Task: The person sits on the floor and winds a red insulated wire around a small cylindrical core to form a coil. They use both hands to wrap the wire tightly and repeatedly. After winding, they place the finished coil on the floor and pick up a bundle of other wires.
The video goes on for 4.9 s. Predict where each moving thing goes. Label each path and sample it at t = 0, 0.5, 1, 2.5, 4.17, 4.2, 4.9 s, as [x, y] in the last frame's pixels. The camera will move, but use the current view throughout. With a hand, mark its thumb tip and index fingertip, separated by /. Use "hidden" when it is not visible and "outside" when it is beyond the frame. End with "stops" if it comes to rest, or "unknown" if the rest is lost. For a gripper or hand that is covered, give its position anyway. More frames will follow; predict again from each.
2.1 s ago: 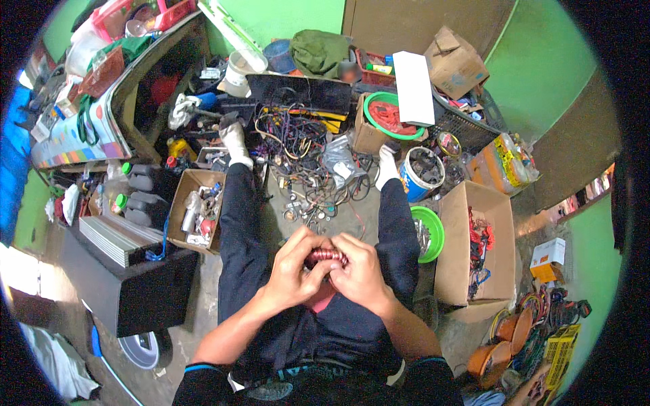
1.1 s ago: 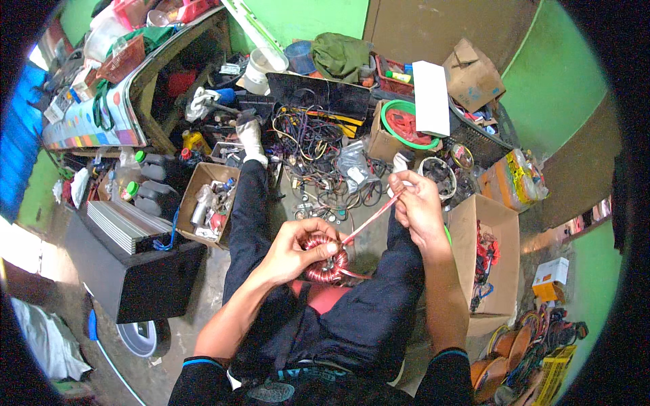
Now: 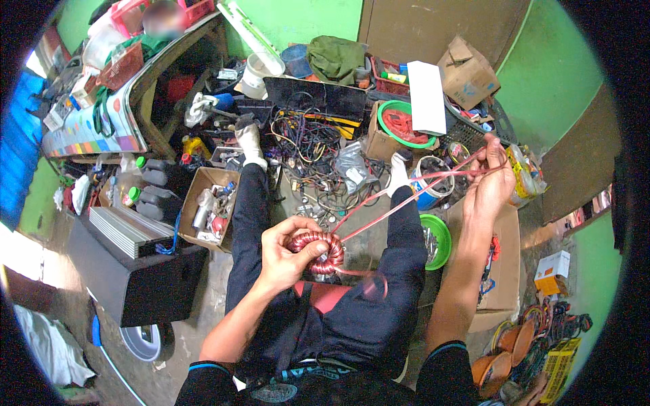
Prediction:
copper-wound toroidal core: [317, 252] [319, 244] [294, 237] [325, 263] [311, 242] [314, 242] [332, 257]
red insulated wire: [416, 193] [357, 305] [379, 220] [348, 210] hidden hidden hidden
left hand: [328, 246]/[319, 230] [325, 233]/[316, 221] [299, 224]/[289, 213] [330, 259]/[326, 239] [319, 237]/[310, 215] [322, 240]/[313, 217] [344, 264]/[341, 241]
right hand: [492, 140]/[486, 134] [342, 244]/[337, 230] [444, 215]/[443, 211] [334, 216]/[333, 220] [337, 262]/[343, 239] [331, 261]/[338, 230] [336, 251]/[344, 230]

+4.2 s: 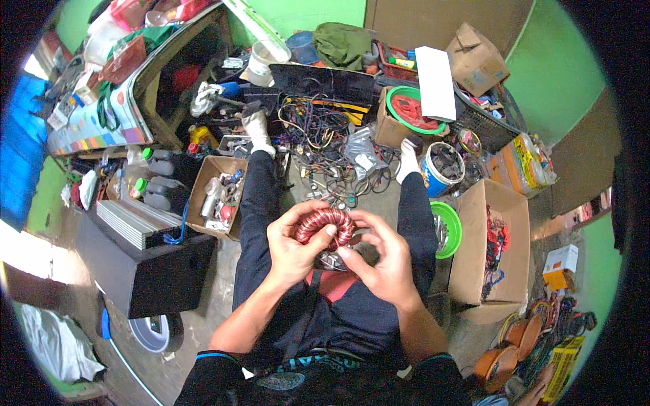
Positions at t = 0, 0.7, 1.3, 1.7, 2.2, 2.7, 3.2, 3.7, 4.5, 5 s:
copper-wound toroidal core: [326, 228] [344, 245] [347, 274] [340, 277] [328, 255] [330, 265] [329, 258] [329, 259] [343, 233] [331, 227]
red insulated wire: hidden hidden [363, 250] [410, 213] [407, 253] [388, 217] [365, 209] [371, 228] [368, 219] [356, 234]
left hand: [334, 226]/[325, 203] [357, 252]/[354, 228] [359, 266]/[357, 258] [350, 269]/[350, 261] [336, 249]/[333, 236] [338, 261]/[334, 248] [339, 256]/[332, 240] [337, 260]/[331, 244] [352, 231]/[348, 211] [344, 224]/[338, 207]
right hand: [344, 248]/[351, 217] [349, 239]/[357, 217] [371, 263]/[372, 251] [447, 142]/[460, 157] [439, 161]/[442, 149] [430, 199]/[416, 189] [364, 243]/[353, 235] [408, 205]/[406, 182] [371, 247]/[372, 229] [357, 259]/[353, 232]

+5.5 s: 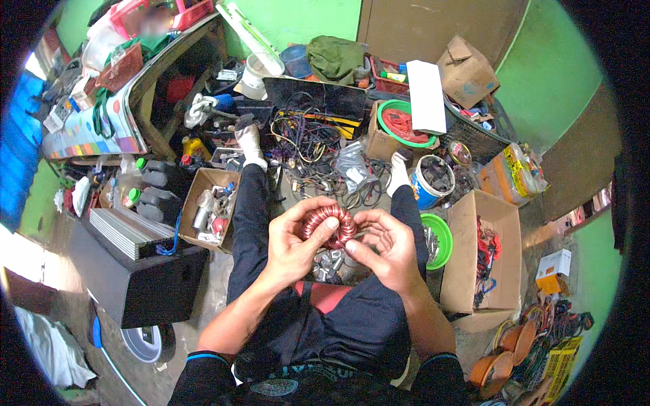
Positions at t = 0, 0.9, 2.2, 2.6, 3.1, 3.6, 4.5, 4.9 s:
copper-wound toroidal core: [328, 226] [338, 233] [293, 231] [311, 244] [307, 249] [299, 259] [323, 257] [325, 256]
red insulated wire: hidden hidden [398, 186] [337, 235] [377, 203] [390, 209] [342, 250] [366, 238]
left hand: [337, 223]/[334, 204] [340, 235]/[344, 216] [299, 224]/[297, 213] [319, 239]/[316, 224] [314, 247]/[311, 232] [308, 256]/[304, 241] [335, 265]/[333, 240] [331, 259]/[330, 237]
right hand: [348, 247]/[353, 220] [336, 251]/[336, 224] [487, 131]/[515, 126] [341, 247]/[337, 235] [459, 184]/[464, 164] [437, 197]/[437, 187] [349, 266]/[349, 261] [345, 274]/[341, 259]

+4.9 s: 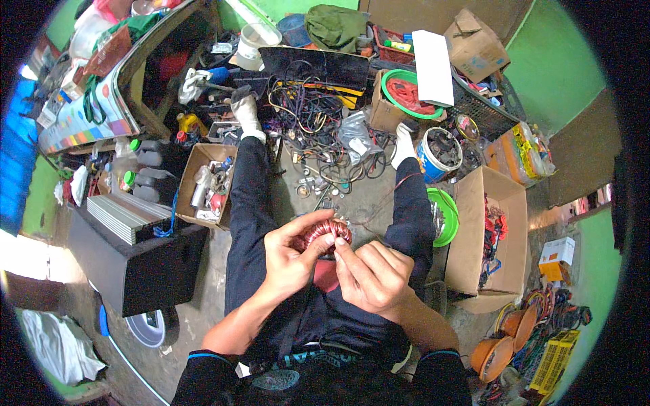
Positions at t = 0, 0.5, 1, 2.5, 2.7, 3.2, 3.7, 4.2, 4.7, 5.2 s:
copper-wound toroidal core: [326, 235] [325, 228] [341, 234] [309, 240] [312, 244] [311, 235] [306, 241] [310, 245] [309, 225] [336, 245]
red insulated wire: [371, 215] [381, 211] [402, 185] [368, 185] [404, 178] [348, 217] [375, 178] [348, 215] [323, 256] [365, 217]
left hand: [332, 238]/[331, 214] [326, 220]/[327, 200] [344, 229]/[344, 206] [321, 242]/[320, 219] [323, 245]/[325, 224] [321, 231]/[314, 212] [318, 239]/[312, 219] [322, 249]/[321, 230] [316, 225]/[309, 205] [341, 260]/[335, 227]
right hand: [347, 255]/[343, 239] [339, 258]/[338, 244] [340, 237]/[350, 213] [463, 96]/[423, 99] [467, 96]/[480, 81] [344, 234]/[339, 212] [440, 161]/[438, 143] [366, 206]/[370, 201] [344, 291]/[339, 275] [338, 296]/[338, 287]

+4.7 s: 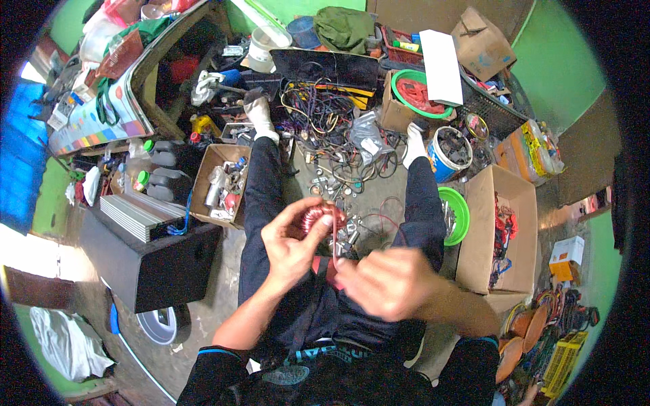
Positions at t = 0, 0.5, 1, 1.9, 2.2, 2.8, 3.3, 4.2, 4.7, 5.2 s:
copper-wound toroidal core: [323, 220] [349, 238] [342, 226] [343, 241] [335, 251] [297, 225] [298, 219] [340, 231] [344, 216] [343, 224]
red insulated wire: [336, 249] [377, 212] hidden hidden [382, 216] [415, 176] [375, 163] [367, 203] [349, 227] [350, 236]
left hand: [330, 220]/[322, 201] [354, 253]/[348, 221] [340, 225]/[334, 202] [347, 240]/[346, 220] [341, 245]/[346, 232] [302, 222]/[306, 208] [300, 209]/[297, 194] [345, 222]/[339, 208] [342, 214]/[332, 203] [342, 218]/[328, 210]
right hand: [357, 283]/[352, 268] [351, 290]/[351, 280] [346, 242]/[365, 218] [346, 258]/[347, 241] [405, 184]/[416, 184] [517, 113]/[527, 127] [444, 151]/[466, 114] [373, 205]/[374, 200] [354, 253]/[356, 238] [355, 259]/[354, 241]

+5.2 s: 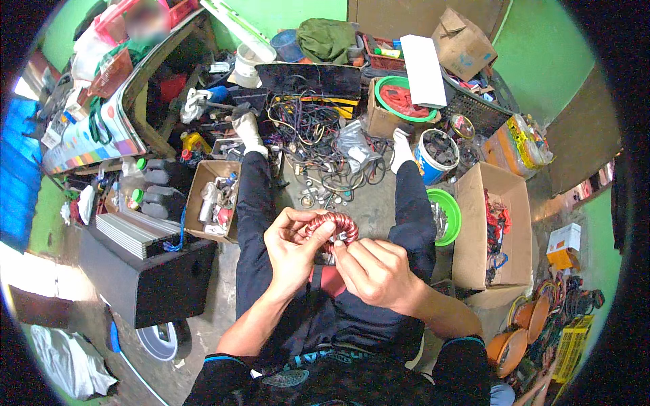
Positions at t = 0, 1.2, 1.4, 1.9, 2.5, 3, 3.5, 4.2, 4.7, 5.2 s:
copper-wound toroidal core: [331, 230] [337, 247] [342, 260] [298, 263] [292, 239] [318, 243] [325, 243] [323, 246] [332, 243] [323, 240]
red insulated wire: [338, 242] [363, 245] [366, 245] [397, 209] [364, 164] [340, 228] [345, 225] [341, 249] [357, 225] [335, 258]
left hand: [329, 226]/[316, 218] [347, 250]/[345, 228] [352, 259]/[351, 238] [307, 255]/[309, 244] [302, 235]/[298, 222] [326, 240]/[319, 221] [334, 248]/[322, 231] [336, 250]/[319, 235] [338, 243]/[328, 229] [332, 238]/[323, 219]
right hand: [345, 264]/[342, 246] [365, 254]/[339, 238] [365, 253]/[347, 245] [472, 137]/[479, 150] [450, 144]/[449, 129] [346, 226]/[353, 218] [359, 231]/[365, 226] [350, 272]/[357, 270] [360, 276]/[355, 264] [346, 269]/[345, 252]

